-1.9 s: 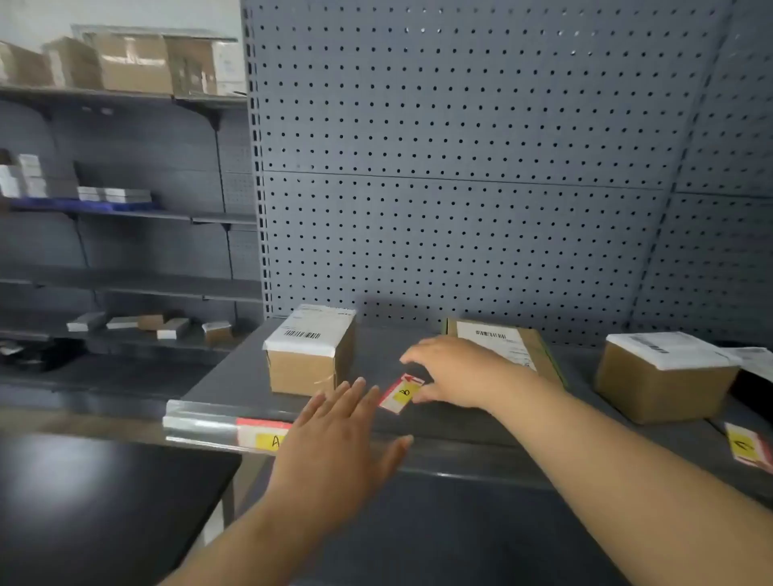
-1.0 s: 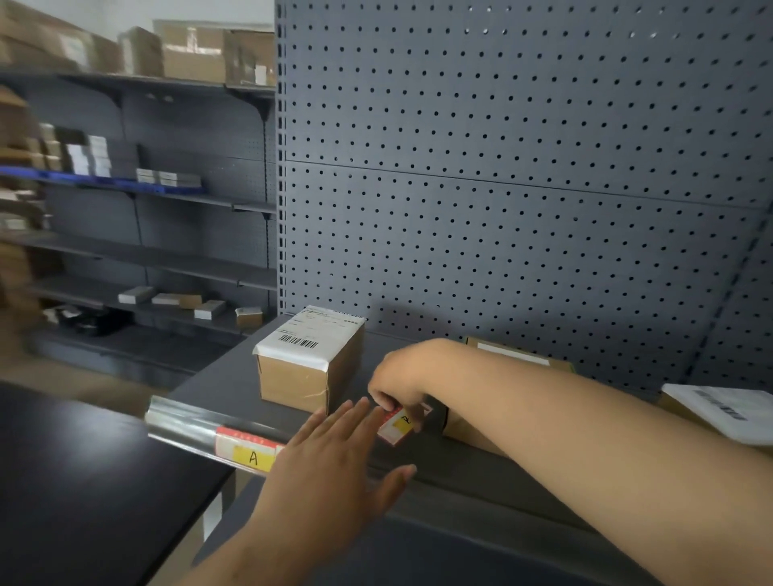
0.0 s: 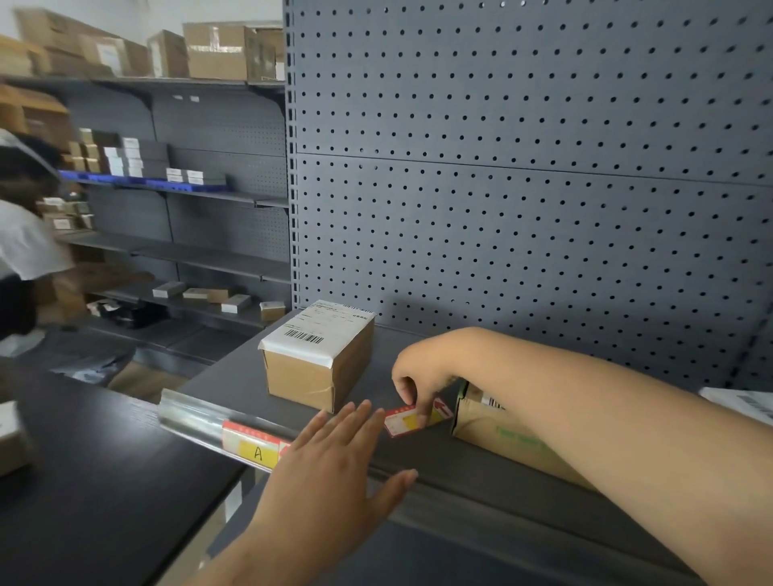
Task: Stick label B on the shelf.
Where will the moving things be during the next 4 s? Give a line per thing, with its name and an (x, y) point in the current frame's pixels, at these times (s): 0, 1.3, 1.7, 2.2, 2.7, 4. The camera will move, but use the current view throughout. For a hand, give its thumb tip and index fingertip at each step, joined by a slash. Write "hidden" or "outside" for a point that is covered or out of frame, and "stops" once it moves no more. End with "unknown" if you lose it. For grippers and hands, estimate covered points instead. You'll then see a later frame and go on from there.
red and yellow label B: (418, 418) (512, 421) (581, 515) (564, 536) (560, 534) (549, 545)
left hand: (420, 475)/(398, 384) (476, 534)/(430, 464) outside/(465, 527) outside/(461, 535) outside/(462, 516) outside/(471, 531)
right hand: (412, 424)/(406, 400) (496, 394)/(482, 384) (560, 464)/(537, 445) (566, 507)/(560, 497) (563, 504)/(557, 492) (549, 512)/(532, 498)

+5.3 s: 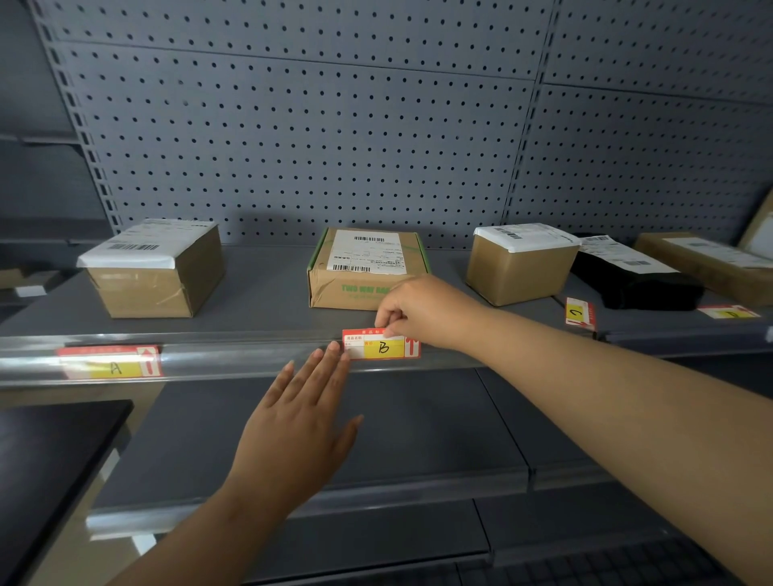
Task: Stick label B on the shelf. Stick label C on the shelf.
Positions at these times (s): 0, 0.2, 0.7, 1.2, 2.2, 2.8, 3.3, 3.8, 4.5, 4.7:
red and yellow label C: (580, 313) (580, 313) (580, 313) (580, 313) (580, 313) (576, 315) (573, 319) (585, 317) (604, 284) (587, 280)
left hand: (361, 409)/(339, 361) (359, 407)/(339, 352) (351, 386)/(322, 337) (358, 383)/(327, 335) (619, 357)/(547, 331) (624, 361)/(554, 342) (616, 360)/(551, 339) (604, 369)/(547, 337) (591, 351)/(534, 316) (571, 341)/(514, 306)
right hand: (383, 331)/(375, 326) (396, 325)/(388, 316) (410, 328)/(404, 327) (423, 310)/(415, 299) (626, 300)/(601, 285) (594, 327)/(555, 310) (589, 334)/(551, 313) (592, 337)/(556, 315) (588, 268)/(577, 253) (596, 255)/(586, 248)

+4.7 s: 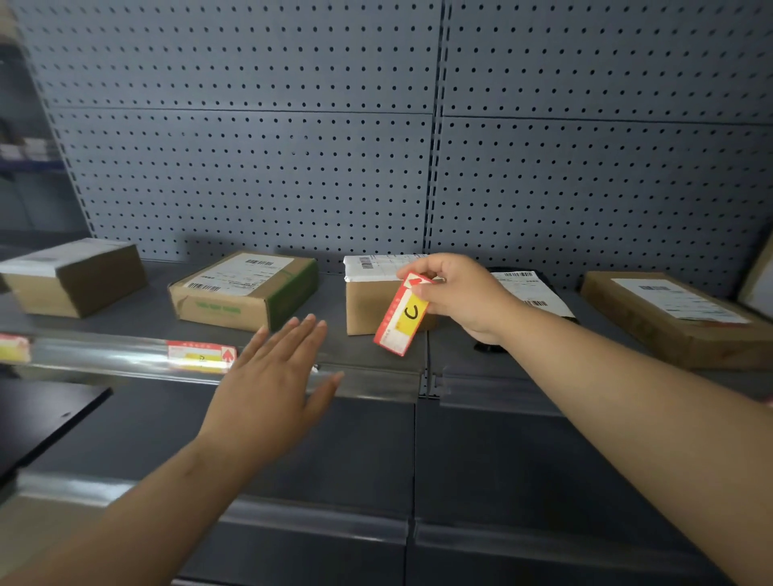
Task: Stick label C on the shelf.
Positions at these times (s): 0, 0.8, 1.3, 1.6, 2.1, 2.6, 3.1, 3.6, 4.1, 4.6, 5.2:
red and yellow label C: (403, 314) (366, 349) (370, 360) (366, 364) (370, 368) (372, 367) stops
left hand: (336, 374)/(315, 333) (289, 383)/(292, 348) (301, 392)/(306, 346) (303, 390)/(309, 342) (299, 397)/(302, 351) (297, 396)/(299, 358) (344, 459)/(357, 409) (348, 451)/(356, 399) (354, 446)/(356, 402) (352, 454)/(357, 401) (353, 453)/(357, 402)
right hand: (415, 289)/(394, 281) (395, 348)/(383, 339) (397, 350)/(393, 346) (394, 352)/(395, 353) (398, 355)/(398, 357) (405, 354)/(402, 360) (401, 353)/(400, 357) (403, 353)/(403, 357) stops

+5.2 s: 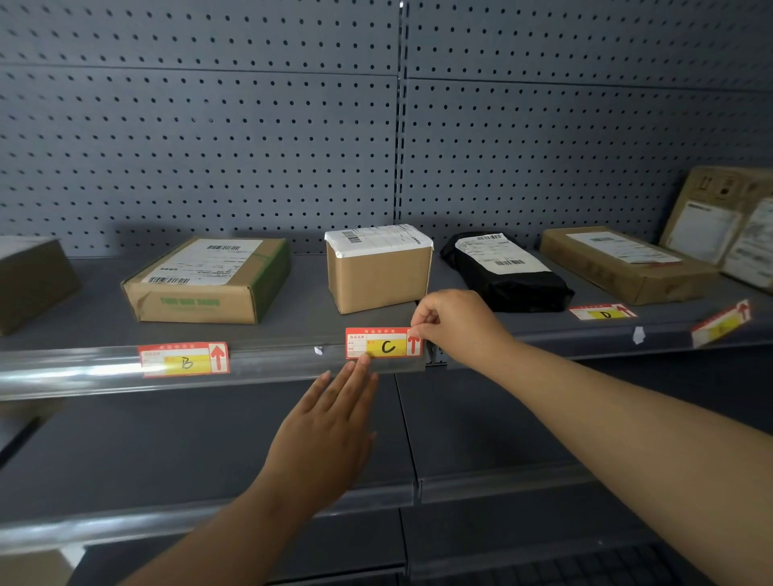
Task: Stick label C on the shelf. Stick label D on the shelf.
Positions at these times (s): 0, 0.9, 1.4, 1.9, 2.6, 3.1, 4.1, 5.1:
red and yellow label D: (601, 312) (601, 312) (601, 312) (601, 312) (601, 312) (601, 312) (602, 315) (562, 297)
left hand: (375, 430)/(365, 379) (376, 419)/(363, 383) (388, 419)/(370, 389) (430, 356)/(408, 328) (567, 331)/(512, 326) (597, 351)/(546, 333) (584, 349)/(533, 330) (539, 379)/(491, 349)
right hand: (409, 328)/(413, 329) (408, 321)/(410, 318) (409, 311)/(411, 305) (467, 294)/(469, 290) (628, 278)/(625, 274) (629, 314)/(604, 290) (619, 320)/(579, 300) (566, 298)/(562, 291)

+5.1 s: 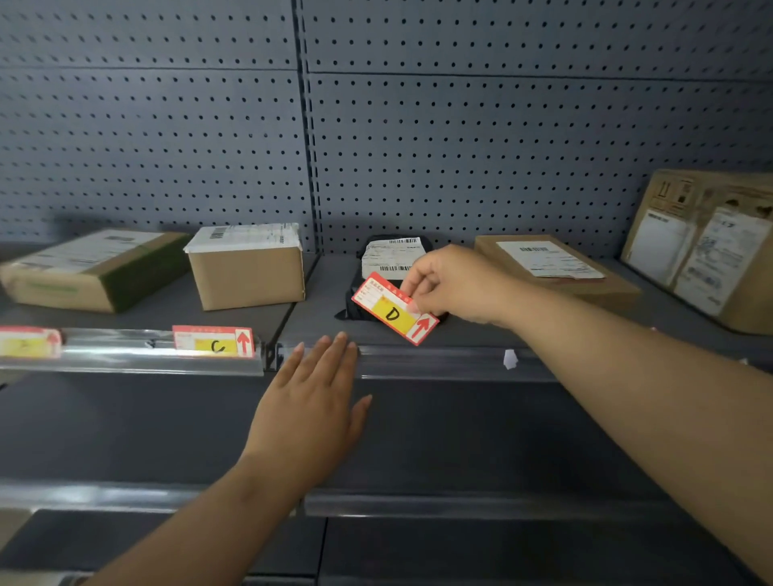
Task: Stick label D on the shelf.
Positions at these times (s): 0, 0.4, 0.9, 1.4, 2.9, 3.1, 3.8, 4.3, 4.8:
red and yellow label D: (395, 308) (366, 313) (379, 335) (393, 343) stops
left hand: (363, 397)/(338, 359) (354, 397)/(339, 359) (349, 399)/(335, 358) (345, 398)/(336, 356) (343, 420)/(355, 358) (344, 420)/(355, 357) (343, 420)/(356, 357) (342, 423)/(355, 358) (344, 414)/(347, 363)
right hand: (407, 309)/(399, 301) (382, 314)/(378, 308) (391, 323)/(384, 322) (404, 328)/(395, 330) (409, 328)/(398, 330) (418, 331)/(411, 323) (413, 337)/(410, 334) (410, 336)/(409, 333) (427, 322)/(427, 321)

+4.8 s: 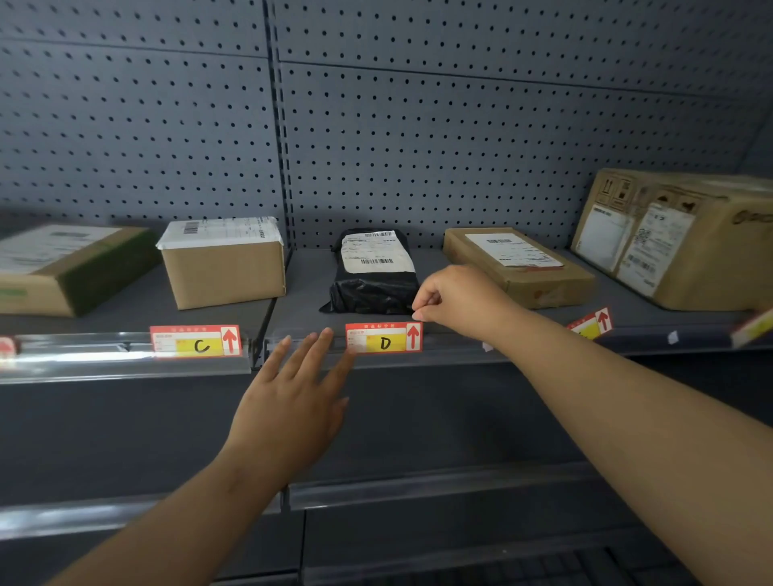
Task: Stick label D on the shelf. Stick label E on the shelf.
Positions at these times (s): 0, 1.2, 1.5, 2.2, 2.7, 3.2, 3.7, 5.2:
red and yellow label E: (587, 326) (587, 326) (589, 333) (585, 333) (573, 332) stops
left hand: (337, 404)/(337, 355) (598, 400)/(554, 363) (593, 412)/(547, 380) (574, 413)/(536, 379) (572, 413)/(541, 370) (549, 400)/(543, 355) (522, 368)/(531, 324) (528, 366)/(533, 316)
right hand: (413, 311)/(412, 311) (606, 303)/(593, 291) (597, 315)/(579, 304) (597, 311)/(585, 311) (589, 311)/(577, 310) (593, 314)/(582, 315) (595, 313)/(588, 317) (588, 315)/(583, 315)

